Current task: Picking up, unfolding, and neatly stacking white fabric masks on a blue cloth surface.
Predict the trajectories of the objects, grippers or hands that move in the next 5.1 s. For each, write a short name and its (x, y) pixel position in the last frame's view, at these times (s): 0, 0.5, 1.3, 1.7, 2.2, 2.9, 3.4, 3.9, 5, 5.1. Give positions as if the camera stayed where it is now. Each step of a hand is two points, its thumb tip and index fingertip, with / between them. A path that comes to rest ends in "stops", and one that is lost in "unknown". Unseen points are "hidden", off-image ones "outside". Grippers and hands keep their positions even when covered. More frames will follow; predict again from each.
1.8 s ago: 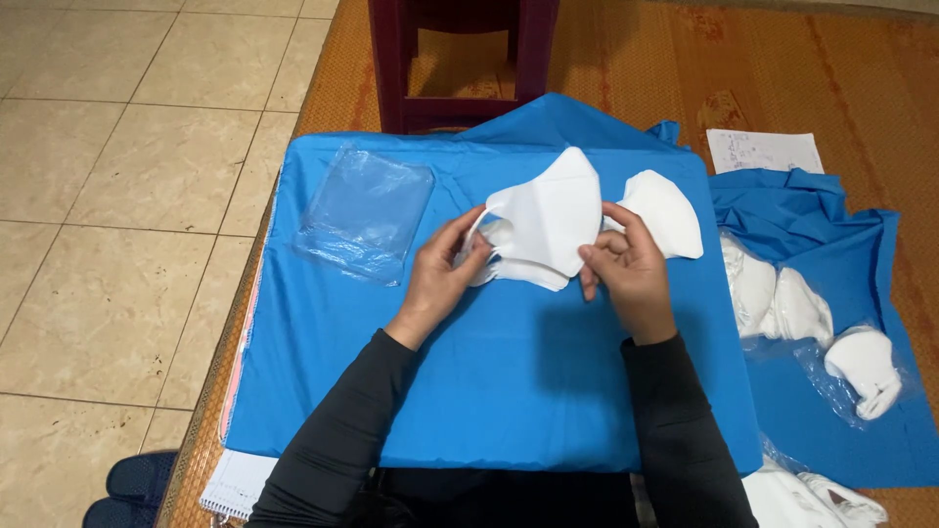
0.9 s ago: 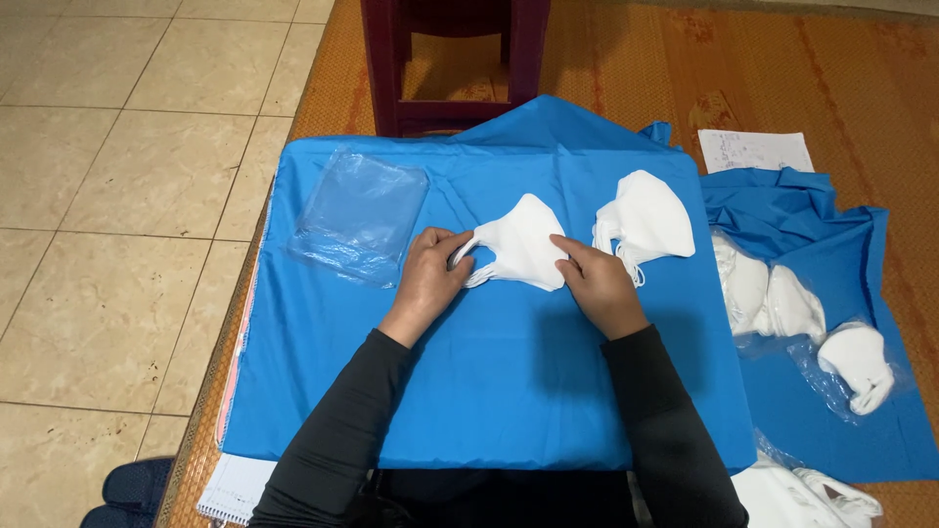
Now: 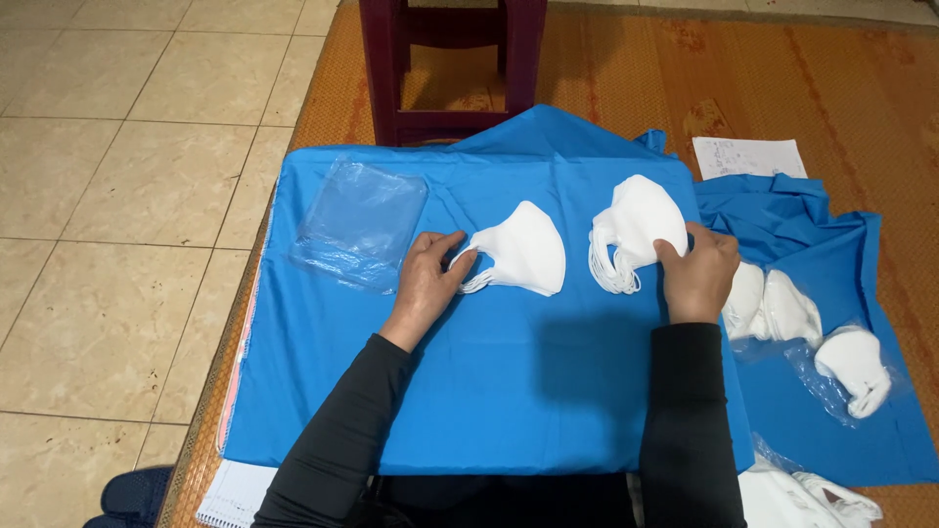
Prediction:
white fabric mask: (644, 220) (646, 215) (552, 229) (530, 235) (524, 248) (524, 249) (524, 249) (524, 249) hidden hidden
white fabric mask: hidden hidden (646, 217) (646, 217) (646, 217) (646, 217) (643, 220) (648, 218) (556, 223) (542, 224)
left hand: (473, 255)/(462, 236) (472, 255)/(461, 237) (503, 283)/(477, 208) (460, 249)/(456, 218) (465, 261)/(467, 238) (476, 266)/(466, 237) (474, 255)/(463, 235) (472, 256)/(462, 234) (499, 279)/(491, 221) (484, 261)/(486, 234)
right hand: (659, 244)/(690, 229) (677, 241)/(689, 228) (593, 245)/(603, 233) (569, 259)/(575, 220) (559, 271)/(555, 241) (618, 239)/(627, 213) (655, 245)/(688, 229) (679, 243)/(703, 219) (603, 245)/(604, 228) (586, 250)/(591, 227)

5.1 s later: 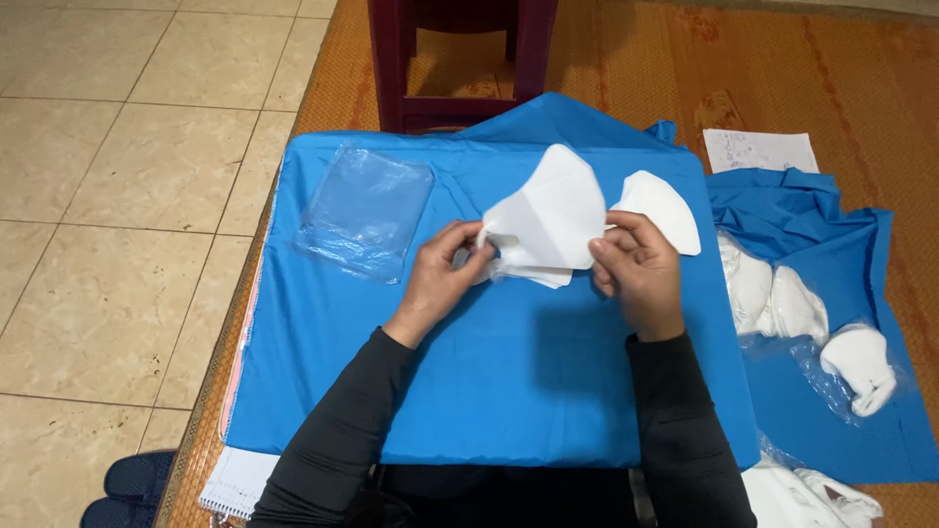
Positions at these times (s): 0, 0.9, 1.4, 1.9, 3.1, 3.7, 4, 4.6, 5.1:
white fabric mask: (552, 214) (530, 239) (532, 239) (532, 239) (532, 239) hidden hidden hidden hidden
white fabric mask: (657, 205) (657, 205) (657, 205) (656, 212) (652, 211) (540, 221) (543, 227) (533, 239) (532, 239)
left hand: (491, 251)/(494, 224) (486, 261)/(476, 229) (483, 256)/(474, 230) (491, 249)/(470, 225) (493, 251)/(470, 223) (492, 253)/(473, 196) (472, 243)/(473, 211) (492, 258)/(477, 223) (476, 257)/(473, 227)
right hand: (595, 242)/(602, 219) (571, 260)/(564, 233) (608, 233)/(603, 220) (663, 240)/(701, 221) (673, 236)/(693, 217) (581, 239)/(584, 219) (581, 245)/(592, 207) (566, 259)/(559, 233) (573, 253)/(570, 229)

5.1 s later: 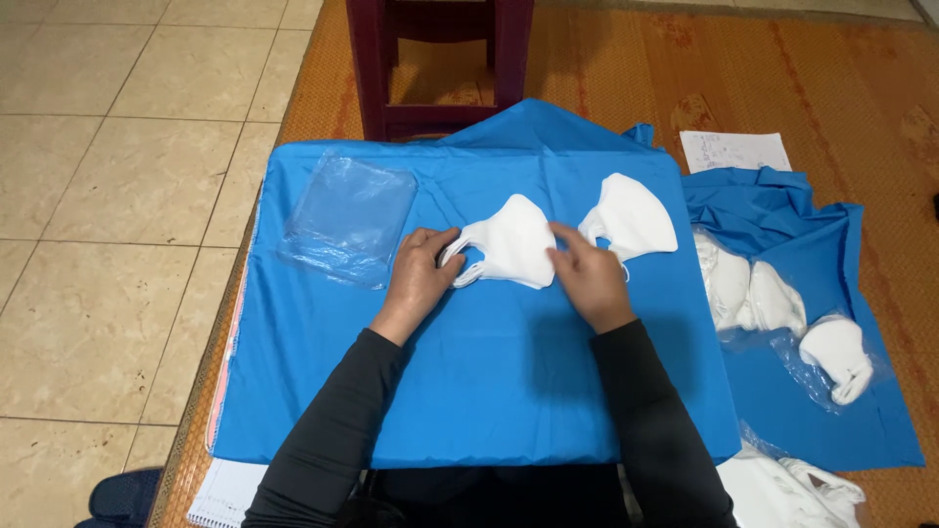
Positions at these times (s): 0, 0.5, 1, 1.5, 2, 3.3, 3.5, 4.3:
white fabric mask: (632, 216) (632, 216) (630, 211) (618, 191) (533, 214) (514, 238) stops
left hand: (460, 260)/(456, 231) (468, 249)/(450, 223) (466, 248)/(451, 223) (471, 252)/(456, 220) (486, 264)/(473, 210) (459, 263)/(460, 233) (448, 259)/(459, 234) (468, 251)/(456, 224)
right hand: (554, 253)/(550, 230) (645, 232)/(688, 208) (652, 232)/(672, 223) (657, 211)/(663, 208) (572, 237)/(579, 218) (551, 256)/(545, 229) (547, 258)/(538, 240) (641, 235)/(677, 217)

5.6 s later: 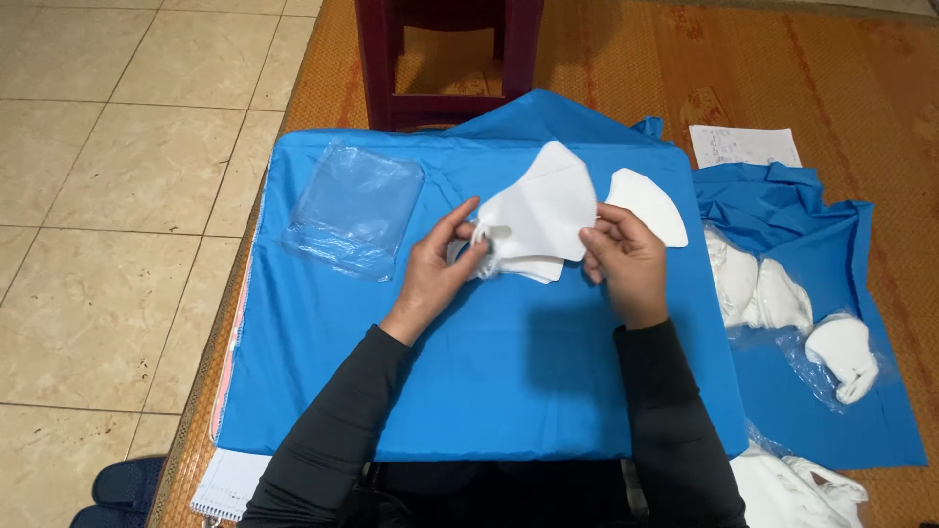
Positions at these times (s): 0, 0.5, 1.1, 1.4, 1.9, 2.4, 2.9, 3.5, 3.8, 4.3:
white fabric mask: (544, 208) (523, 229) (520, 234) (523, 232) (523, 232) (523, 232) (523, 232) hidden hidden hidden
white fabric mask: (646, 202) (646, 202) (646, 202) (646, 202) (646, 202) (642, 208) (644, 206) (544, 208) (534, 221) (524, 228)
left hand: (484, 248)/(472, 196) (462, 243)/(466, 217) (461, 255)/(469, 223) (475, 252)/(465, 214) (476, 246)/(462, 212) (475, 244)/(462, 213) (475, 243)/(461, 212) (497, 263)/(480, 199) (471, 240)/(466, 205) (462, 243)/(467, 219)
right hand: (587, 229)/(590, 206) (563, 247)/(562, 213) (556, 251)/(545, 233) (614, 222)/(611, 206) (651, 233)/(682, 212) (675, 230)/(683, 217) (684, 220)/(690, 216) (585, 232)/(596, 198) (576, 238)/(581, 201) (567, 244)/(561, 214)

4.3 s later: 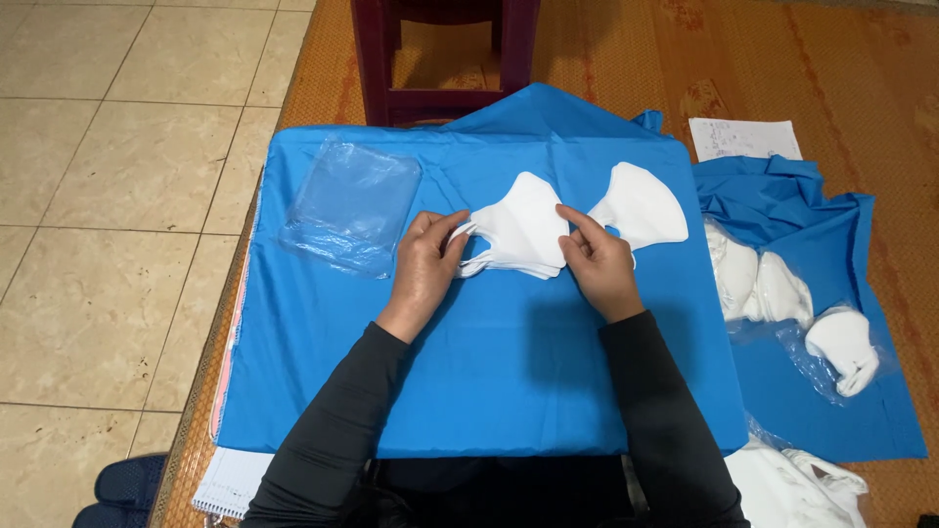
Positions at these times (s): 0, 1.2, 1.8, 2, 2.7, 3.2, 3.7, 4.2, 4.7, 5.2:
white fabric mask: (643, 205) (642, 203) (639, 198) (629, 180) (535, 208) (524, 222) stops
left hand: (461, 238)/(465, 214) (474, 236)/(460, 206) (474, 236)/(461, 204) (481, 235)/(472, 200) (464, 230)/(456, 187) (463, 236)/(464, 206) (474, 248)/(470, 211) (468, 246)/(469, 213) (475, 237)/(460, 207) (473, 234)/(460, 205)
right hand: (566, 239)/(560, 208) (653, 231)/(690, 210) (680, 208)/(685, 205) (666, 201)/(682, 193) (570, 234)/(585, 189) (563, 241)/(561, 211) (559, 248)/(558, 223) (559, 250)/(556, 224) (660, 223)/(693, 198) (653, 228)/(690, 207)

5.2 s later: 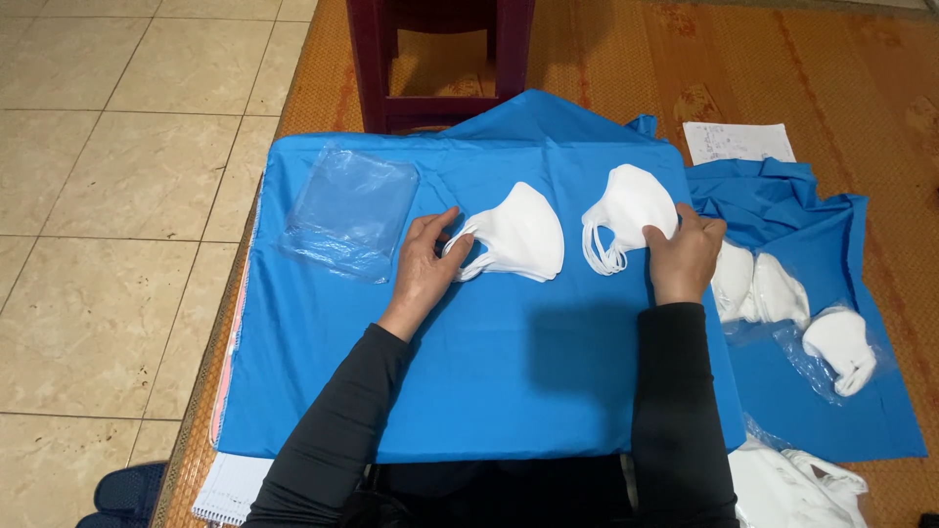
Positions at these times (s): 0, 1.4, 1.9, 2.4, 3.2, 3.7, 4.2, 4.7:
white fabric mask: (635, 207) (535, 211) (518, 231) stops
white fabric mask: hidden (635, 209) (635, 209) (635, 209) (635, 209) (632, 207) (631, 206) (554, 215)
left hand: (469, 240)/(457, 211) (462, 236)/(456, 200) (456, 242)/(459, 218) (458, 253)/(462, 223) (471, 240)/(454, 214) (469, 238)/(455, 211) (470, 239)/(454, 211) (501, 268)/(470, 189)
right hand: (647, 231)/(683, 210) (580, 230)/(588, 197) (559, 246)/(550, 226) (556, 249)/(543, 233) (651, 230)/(689, 202) (651, 232)/(678, 200) (665, 219)/(672, 208) (600, 225)/(602, 212)

